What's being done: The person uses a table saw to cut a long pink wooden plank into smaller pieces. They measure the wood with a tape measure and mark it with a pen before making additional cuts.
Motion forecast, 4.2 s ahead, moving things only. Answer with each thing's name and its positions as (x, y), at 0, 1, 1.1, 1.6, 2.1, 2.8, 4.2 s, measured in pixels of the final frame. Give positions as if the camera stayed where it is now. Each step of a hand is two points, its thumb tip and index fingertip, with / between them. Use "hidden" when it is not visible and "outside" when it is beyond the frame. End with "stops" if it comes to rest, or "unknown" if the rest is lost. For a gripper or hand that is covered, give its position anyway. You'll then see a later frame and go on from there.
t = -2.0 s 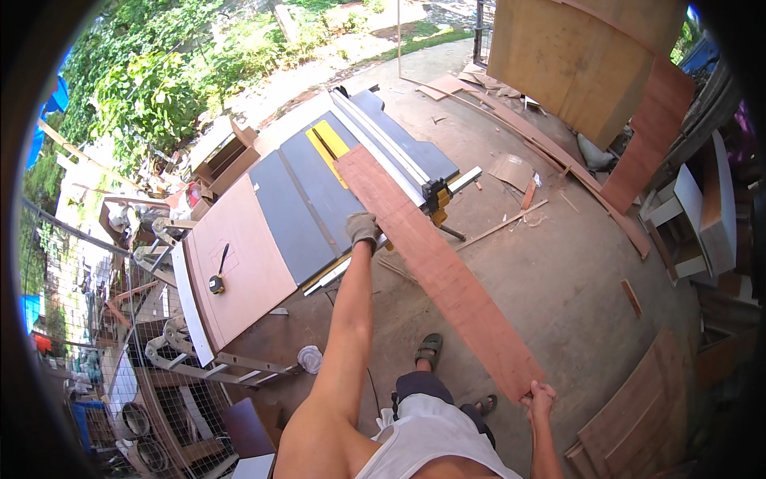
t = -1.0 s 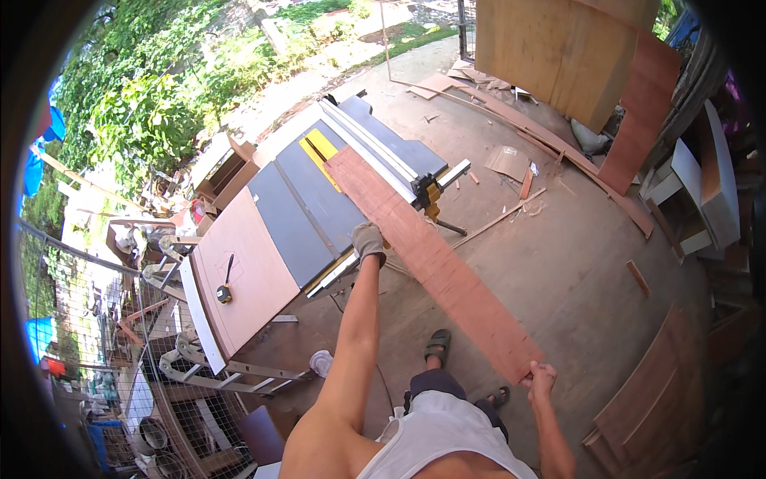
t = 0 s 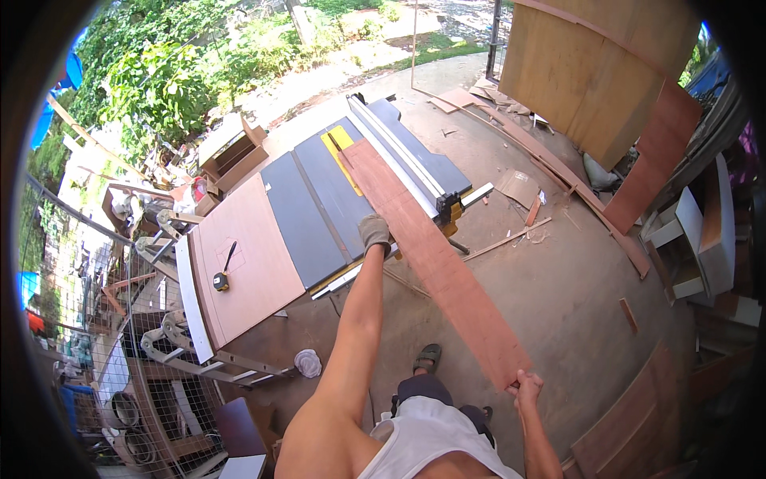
long pink plywood plank: (429, 254) (429, 263) (426, 263) (434, 256) (419, 256) (421, 250) (407, 229)
left hand: (384, 219)/(386, 221) (472, 359)/(478, 362) (473, 360)/(479, 365) (490, 370)/(495, 375) (481, 384)/(469, 394) (518, 379)/(518, 378) (510, 369)/(514, 374)
right hand: (520, 373)/(523, 371) (502, 352)/(507, 347) (498, 342)/(507, 335) (436, 238)/(428, 221) (407, 219)/(391, 192) (407, 207)/(392, 184) (396, 187)/(380, 166)

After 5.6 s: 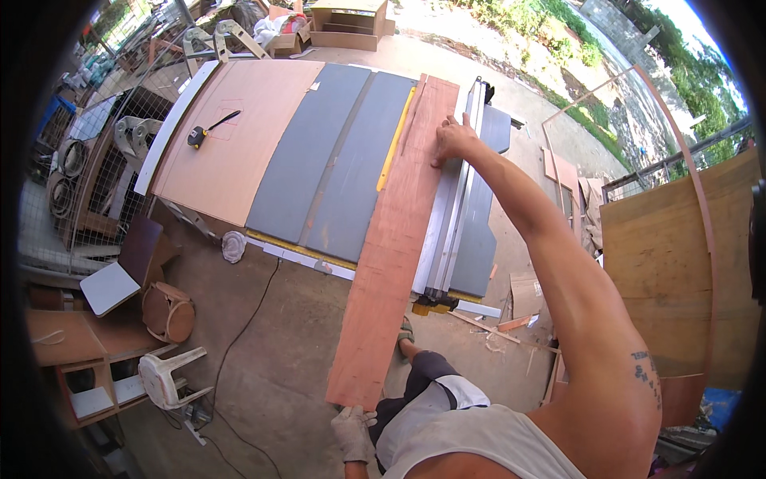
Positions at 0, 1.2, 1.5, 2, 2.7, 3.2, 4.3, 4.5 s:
long pink plywood plank: (399, 228) (394, 237) (398, 230) (402, 203) (412, 181) (411, 179) (423, 147) (426, 144)
left hand: (357, 406)/(362, 409) (373, 392)/(376, 399) (375, 386)/(378, 394) (384, 359)/(386, 364) (394, 324)/(393, 326) (396, 317)/(394, 293) (406, 279)/(410, 260) (407, 271)/(410, 252)
right hand: (436, 167)/(443, 137) (419, 245)/(426, 219) (424, 239)/(430, 213) (432, 205)/(439, 180) (441, 170)/(447, 146) (438, 169)/(442, 149) (445, 142)/(449, 125) (445, 141)/(448, 132)

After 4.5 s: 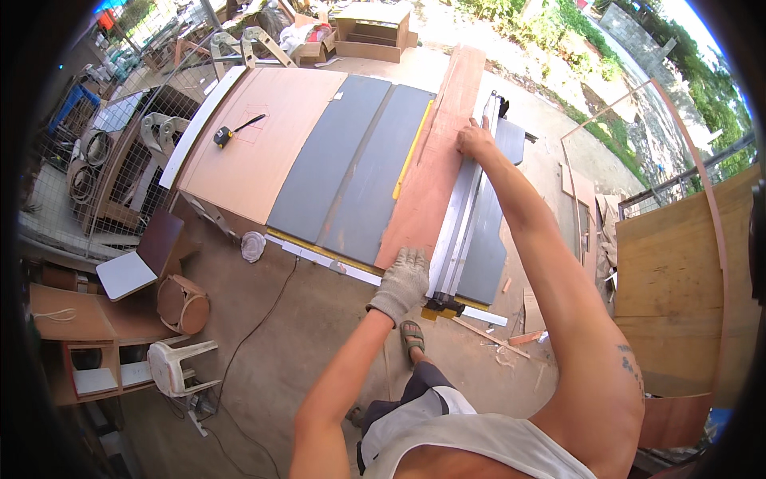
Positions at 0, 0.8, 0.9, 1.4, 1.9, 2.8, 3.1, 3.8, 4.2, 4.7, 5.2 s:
long pink plywood plank: (439, 153) (448, 141) (452, 139) (455, 141) (456, 131) (455, 120) (456, 119) (458, 110) (472, 88) hidden hidden
left hand: (416, 274)/(420, 256) (378, 326)/(384, 310) (355, 349)/(359, 335) (281, 334)/(274, 321) (290, 241)/(277, 214) (295, 250)/(280, 219) (292, 251)/(279, 218) (291, 254)/(278, 221) (294, 254)/(282, 222) (285, 308)/(269, 292) (283, 437)/(282, 438)
right hand: (459, 151)/(462, 142) (421, 257)/(426, 237) (424, 260)/(431, 235) (424, 256)/(433, 233) (429, 235)/(436, 213) (435, 206)/(441, 190) (439, 198)/(446, 180) (445, 179)/(450, 162) (484, 121)/(491, 110) (584, 297)/(592, 295) (392, 394)/(397, 391)

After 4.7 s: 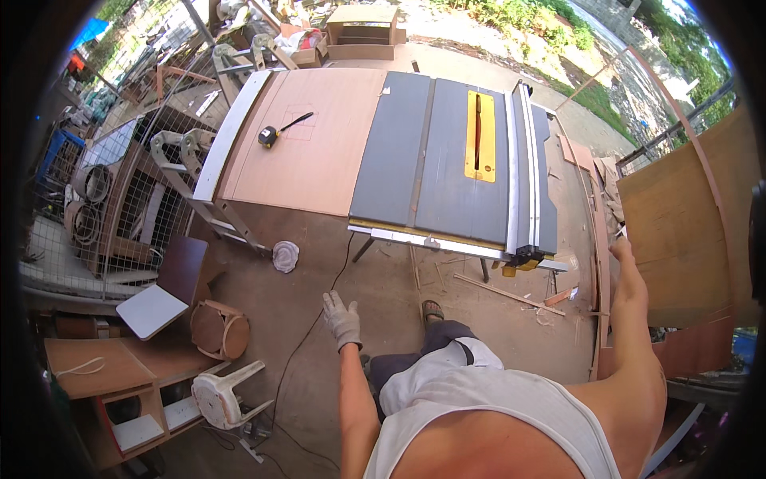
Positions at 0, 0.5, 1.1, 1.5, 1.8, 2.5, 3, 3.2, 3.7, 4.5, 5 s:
left hand: (355, 307)/(333, 295) (360, 444)/(358, 446) (377, 469)/(373, 469) (309, 381)/(307, 379) (283, 343)/(286, 341) (515, 223)/(494, 202) (491, 174)/(469, 186) (525, 128)/(507, 124) (583, 163)/(575, 163) (545, 181)/(546, 189) (492, 145)/(491, 161)
right hand: (612, 239)/(616, 237) (466, 367)/(469, 364) (399, 271)/(410, 259) (392, 347)/(394, 346) (420, 346)/(423, 337) (545, 412)/(543, 411) (575, 369)/(570, 370) (575, 341)/(571, 344) (610, 215)/(608, 213) (529, 82)/(519, 80) (486, 106)/(482, 108)

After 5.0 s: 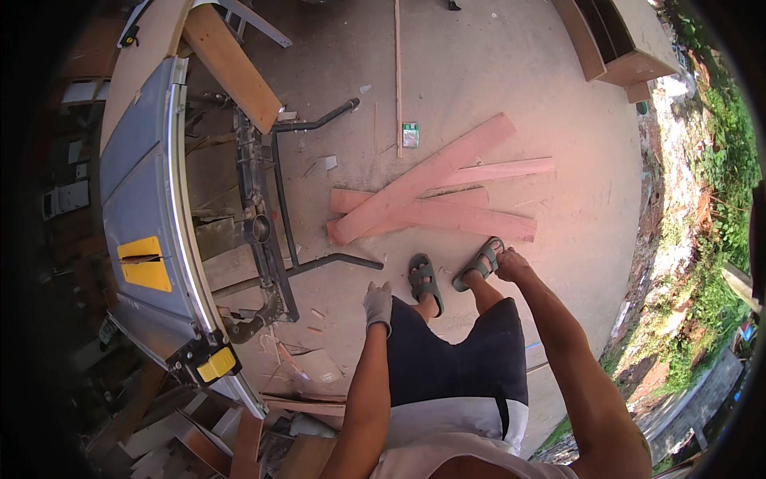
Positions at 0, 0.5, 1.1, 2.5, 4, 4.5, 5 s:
long pink plywood plank: (421, 177) (414, 185) (426, 227) (549, 291) (279, 374) (216, 387) (162, 355)
bundle of pink plywood strips: (445, 216) (445, 216) (401, 207) (507, 327) (266, 412) (175, 395) (127, 356)
left hand: (393, 287)/(374, 286) (438, 228)/(435, 239) (437, 231)/(438, 231) (356, 332)/(375, 296) (252, 418)/(245, 406) (183, 416)/(178, 396) (134, 362)/(138, 351)
right hand: (498, 270)/(497, 260) (434, 183)/(424, 161) (449, 224)/(444, 195) (656, 315)/(637, 306) (297, 429)/(313, 405) (184, 423)/(191, 393) (126, 384)/(120, 358)

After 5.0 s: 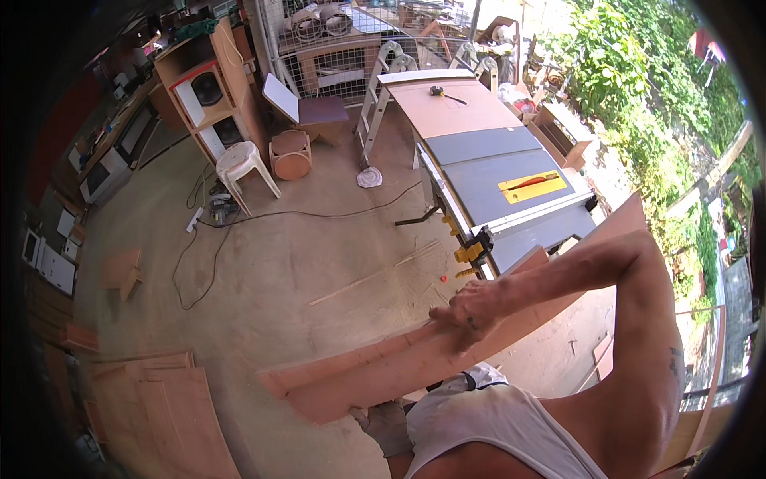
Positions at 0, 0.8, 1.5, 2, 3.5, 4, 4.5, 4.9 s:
long pink plywood plank: (461, 335) (400, 161) (422, 122) (436, 105) stops
bundle of pink plywood strips: (419, 338) (365, 152) (385, 112) (417, 109) stops
yellow and black tape measure: (436, 91) (436, 91) (436, 91) (436, 91) (446, 60) (383, 88) (411, 100) (407, 108)
left hand: (344, 411)/(363, 385) (277, 204)/(290, 206) (335, 142)/(338, 153) (348, 122)/(343, 121) (396, 86)/(401, 83) (377, 102)/(382, 107) (413, 97)/(409, 100) (411, 100)/(408, 102)
right hand: (464, 353)/(440, 315) (403, 164)/(389, 148) (439, 118)/(436, 117) (412, 137)/(421, 133) (453, 63)/(460, 74) (374, 99)/(388, 100) (405, 108)/(413, 116) (402, 112)/(407, 120)

